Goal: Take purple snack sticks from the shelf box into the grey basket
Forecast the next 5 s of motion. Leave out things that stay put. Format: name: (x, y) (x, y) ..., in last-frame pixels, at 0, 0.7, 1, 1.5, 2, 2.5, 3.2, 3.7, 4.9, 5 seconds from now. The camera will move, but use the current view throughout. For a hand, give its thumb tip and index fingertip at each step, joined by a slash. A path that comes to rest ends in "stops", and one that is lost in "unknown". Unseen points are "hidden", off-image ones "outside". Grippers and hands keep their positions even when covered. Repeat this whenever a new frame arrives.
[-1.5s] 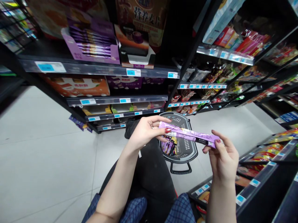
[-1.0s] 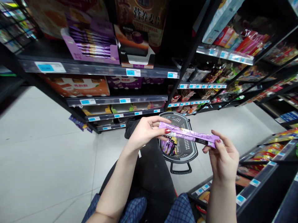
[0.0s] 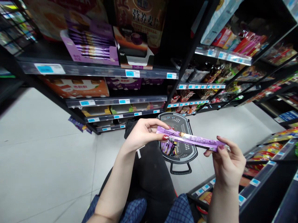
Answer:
purple snack stick: (190, 139) (187, 138) (187, 138) (187, 138) (187, 140) (188, 141) (187, 158) (186, 155) (180, 133) (181, 133)
left hand: (168, 138)/(169, 129) (168, 135)/(166, 126) (167, 134)/(166, 126) (167, 133)/(166, 125) (166, 130)/(165, 126) (172, 135)/(173, 130) (190, 168)/(189, 161) (182, 172)/(185, 169) (173, 124)/(170, 132) (173, 124)/(169, 133)
right hand: (217, 146)/(218, 137) (209, 149)/(213, 138) (209, 148)/(213, 138) (209, 147)/(212, 138) (208, 146)/(210, 142) (201, 141)/(208, 138) (199, 134)/(198, 130) (200, 128)/(197, 126) (195, 135)/(193, 140) (197, 135)/(195, 141)

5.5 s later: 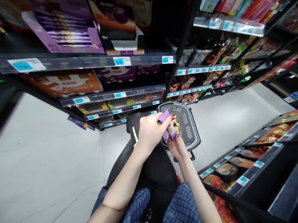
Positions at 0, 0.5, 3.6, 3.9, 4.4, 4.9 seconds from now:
purple snack stick: (169, 126) (180, 124) hidden hidden hidden hidden
purple snack stick: hidden hidden outside (129, 84) (146, 115) (127, 107)
left hand: (169, 116)/(167, 126) (167, 117)/(165, 119) outside (134, 90)/(139, 91) (127, 122)/(126, 112) (93, 109)/(92, 86)
right hand: (176, 134)/(171, 134) (197, 126)/(196, 129) unknown

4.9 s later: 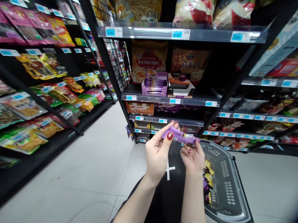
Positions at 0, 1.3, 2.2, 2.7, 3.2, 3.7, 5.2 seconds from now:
purple snack stick: (181, 136) (178, 135) (186, 138) (190, 140) (190, 144) (187, 145) (191, 143)
left hand: (172, 133)/(173, 122) (161, 123)/(171, 119) (168, 128)/(172, 125) (174, 133)/(174, 130) (174, 141)/(179, 137) (171, 143)/(177, 143) (178, 141)/(174, 131)
right hand: (196, 139)/(194, 140) (193, 136)/(190, 136) (201, 140)/(203, 141) (206, 146)/(212, 143) (203, 153)/(208, 151) (200, 153)/(199, 152) (202, 146)/(213, 139)

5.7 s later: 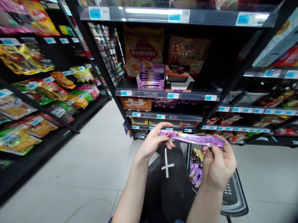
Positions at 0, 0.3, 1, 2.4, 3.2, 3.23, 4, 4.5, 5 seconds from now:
purple snack stick: (192, 138) (191, 143) (192, 151) (190, 135) (186, 153) (185, 153) (181, 157) (178, 159) (180, 153)
left hand: (172, 135)/(173, 126) (174, 138)/(177, 135) (179, 163)/(180, 163) (172, 127)/(170, 124) (183, 136)/(183, 140) (185, 137)/(184, 141) (189, 137)/(190, 140) (187, 147)/(188, 142) (178, 131)/(182, 134)
right hand: (211, 143)/(216, 136) (212, 144)/(216, 138) (212, 145)/(218, 141) (210, 144)/(212, 142) (187, 140)/(187, 138) (188, 140)/(188, 138) (194, 138)/(191, 140) (184, 140)/(185, 143) (179, 140)/(184, 138)

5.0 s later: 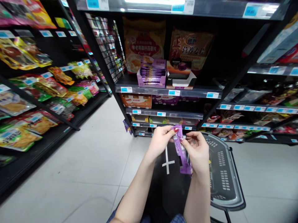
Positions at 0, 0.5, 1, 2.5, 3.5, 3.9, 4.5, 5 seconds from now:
purple snack stick: (182, 151) (183, 150) (175, 141) (170, 128) (205, 144) (197, 138) (188, 134) (187, 132)
left hand: (180, 129)/(184, 131) (178, 125)/(181, 126) (170, 121)/(172, 121) (169, 122)/(165, 123) (198, 142)/(203, 139) (197, 138)/(199, 135) (199, 135)/(197, 132) (181, 125)/(190, 123)
right hand: (181, 138)/(186, 135) (175, 143)/(177, 145) (171, 150)/(172, 150) (176, 144)/(171, 143) (218, 141)/(217, 140) (213, 138)/(211, 139) (205, 139)/(207, 141) (206, 137)/(203, 138)

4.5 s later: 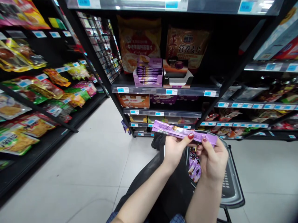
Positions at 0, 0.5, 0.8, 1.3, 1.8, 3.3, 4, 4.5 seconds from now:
purple snack stick: (184, 133) (183, 131) (179, 131) (182, 132) (184, 133) (187, 132) (191, 136) (186, 138)
left hand: (195, 134)/(194, 131) (177, 125)/(186, 122) (170, 124)/(181, 122) (167, 123)/(180, 120) (158, 123)/(182, 122) (166, 122)/(180, 122) (166, 129)/(185, 126) (158, 124)/(171, 127)
right hand: (202, 138)/(204, 140) (202, 136)/(200, 137) (200, 135)/(197, 137) (201, 135)/(200, 139) (207, 134)/(202, 138) (212, 135)/(206, 138) (219, 138)/(214, 140) (207, 148)/(210, 139)

